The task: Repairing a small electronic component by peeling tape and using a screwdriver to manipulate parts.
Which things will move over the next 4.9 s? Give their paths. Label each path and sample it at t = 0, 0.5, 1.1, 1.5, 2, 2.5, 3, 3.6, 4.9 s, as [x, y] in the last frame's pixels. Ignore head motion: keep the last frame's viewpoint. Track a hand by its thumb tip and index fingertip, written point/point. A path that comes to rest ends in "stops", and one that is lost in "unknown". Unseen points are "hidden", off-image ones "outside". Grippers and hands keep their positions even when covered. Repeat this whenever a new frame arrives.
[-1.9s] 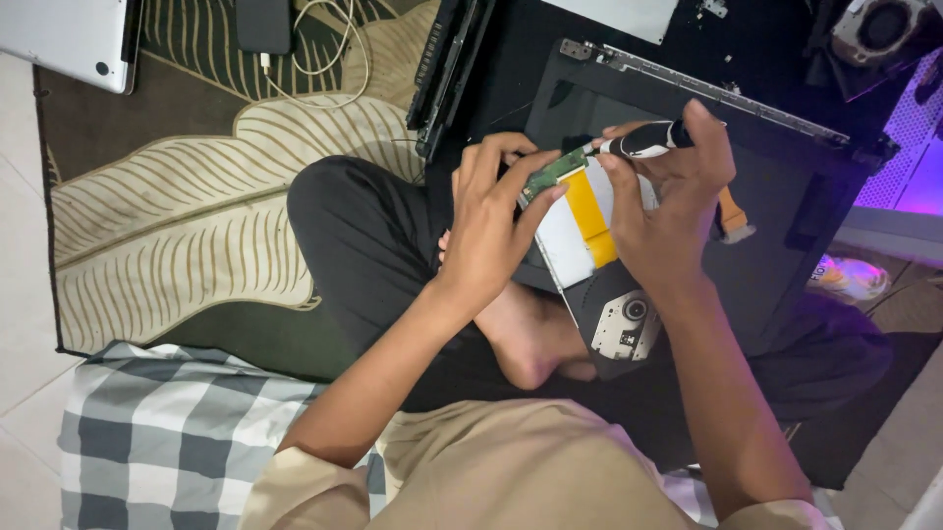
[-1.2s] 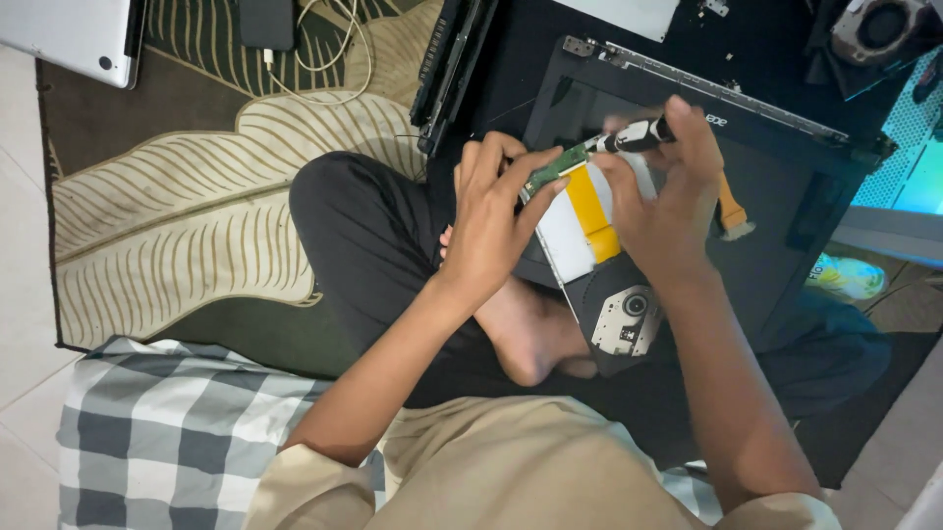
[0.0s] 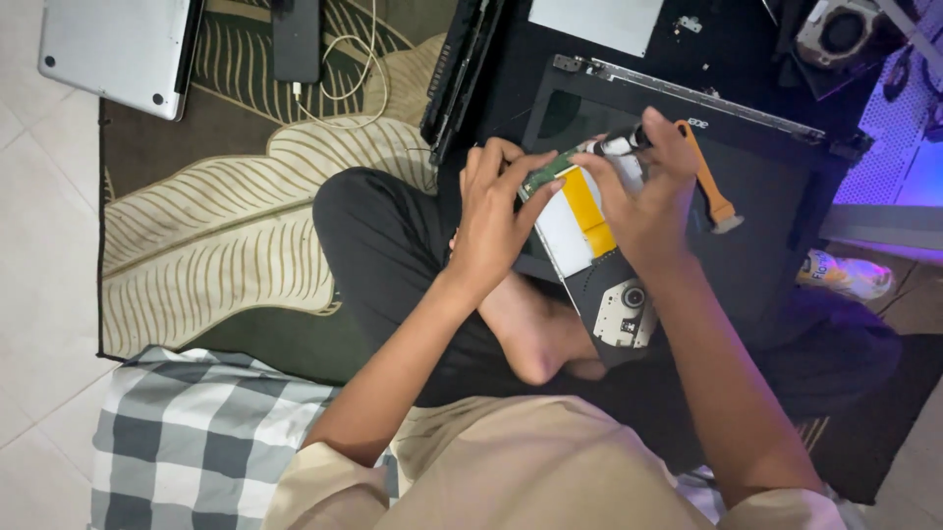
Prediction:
black and white screwdriver: [622, 143] [621, 132] [612, 138] [614, 137] [615, 120] [603, 130] [605, 118] [772, 54] [886, 196]
left hand: [561, 182]/[555, 152] [544, 192]/[526, 160] [541, 184]/[527, 165] [538, 190]/[525, 167] [537, 193]/[524, 171] [546, 179]/[527, 165] [545, 176]/[527, 160] [539, 185]/[521, 162] [597, 253]/[591, 207]
right hand: [587, 157]/[650, 109] [603, 151]/[657, 105] [598, 155]/[640, 114] [586, 150]/[645, 107] [595, 143]/[641, 92] [588, 147]/[625, 106] [594, 138]/[632, 90] [699, 80]/[819, 29] [750, 196]/outside

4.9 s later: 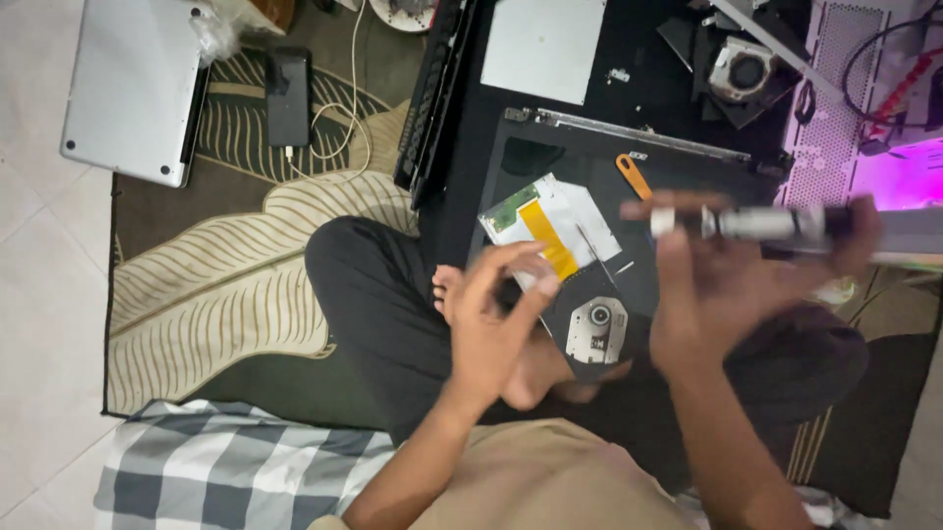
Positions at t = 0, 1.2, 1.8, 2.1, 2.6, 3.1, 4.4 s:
black and white screwdriver: [754, 224] [749, 451] [736, 447] [685, 385] [549, 216] [533, 219] [520, 229]
left hand: [552, 287]/[542, 249] [565, 352]/[599, 353] [570, 344]/[596, 335] [547, 326]/[575, 306] [504, 251]/[494, 213] [511, 254]/[499, 215] [519, 257]/[509, 214]
right hand: [667, 232]/[846, 202] [641, 394]/[665, 360] [619, 388]/[652, 358] [611, 346]/[653, 329] [541, 233]/[577, 186] [524, 237]/[548, 195] [512, 242]/[519, 204]

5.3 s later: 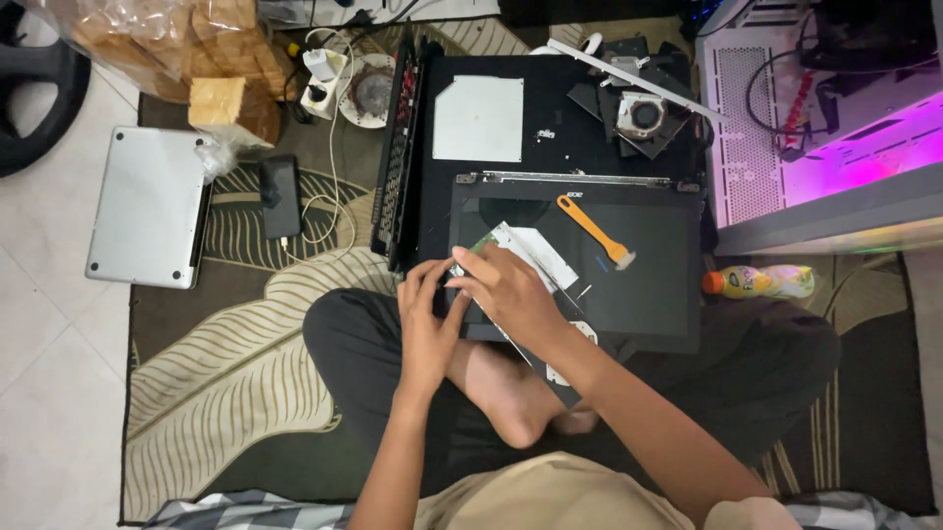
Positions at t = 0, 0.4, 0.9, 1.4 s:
right hand: [452, 282]/[448, 245] [451, 285]/[453, 238] [461, 279]/[451, 243] [472, 294]/[476, 230]

